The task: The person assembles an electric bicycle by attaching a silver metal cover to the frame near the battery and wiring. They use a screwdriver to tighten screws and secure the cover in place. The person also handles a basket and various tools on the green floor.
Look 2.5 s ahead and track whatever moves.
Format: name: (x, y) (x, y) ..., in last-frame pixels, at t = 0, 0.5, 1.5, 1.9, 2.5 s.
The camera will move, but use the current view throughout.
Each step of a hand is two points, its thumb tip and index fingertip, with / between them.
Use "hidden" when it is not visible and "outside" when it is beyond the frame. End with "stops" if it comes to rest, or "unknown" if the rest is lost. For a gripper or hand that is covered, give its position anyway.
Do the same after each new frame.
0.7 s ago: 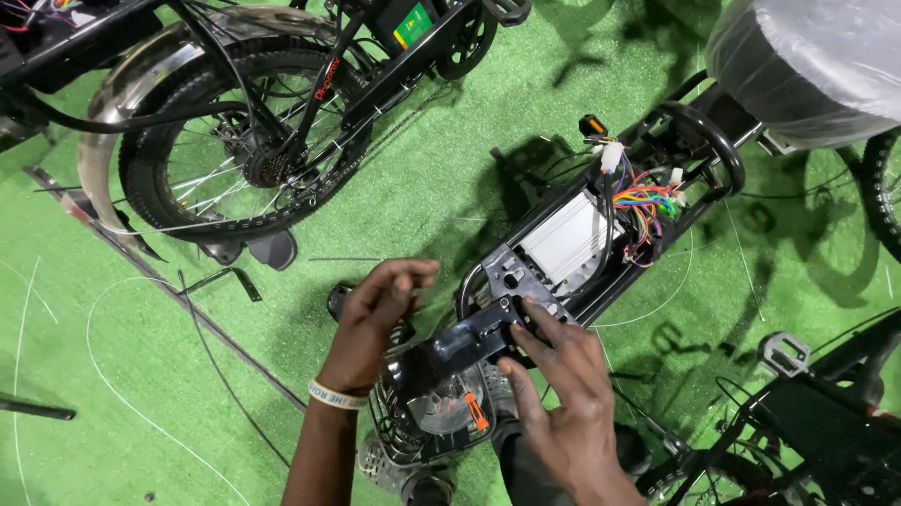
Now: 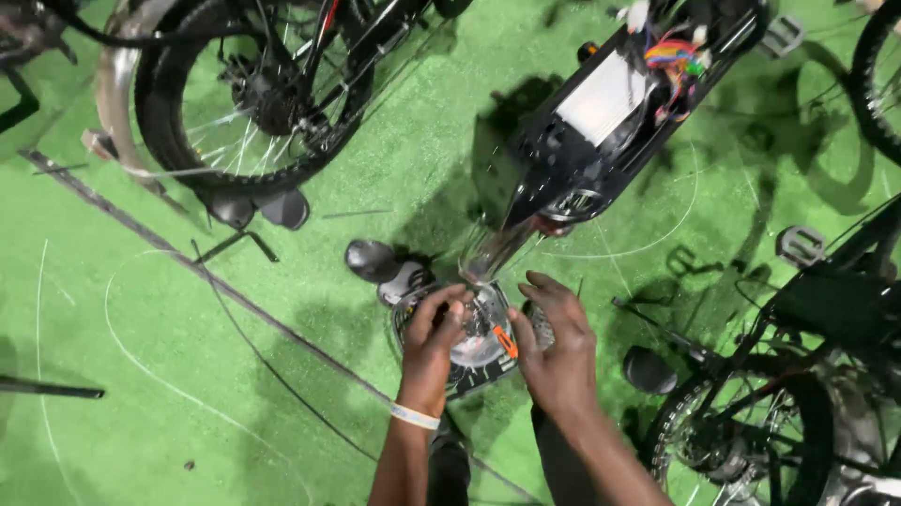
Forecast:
left hand: (459, 313)/(462, 291) (467, 377)/(458, 357) (481, 394)/(470, 383) (488, 395)/(478, 385) (495, 393)/(484, 386)
right hand: (510, 318)/(522, 290) (480, 346)/(479, 344) (473, 305)/(477, 292) (472, 303)/(470, 300) (473, 307)/(472, 308)

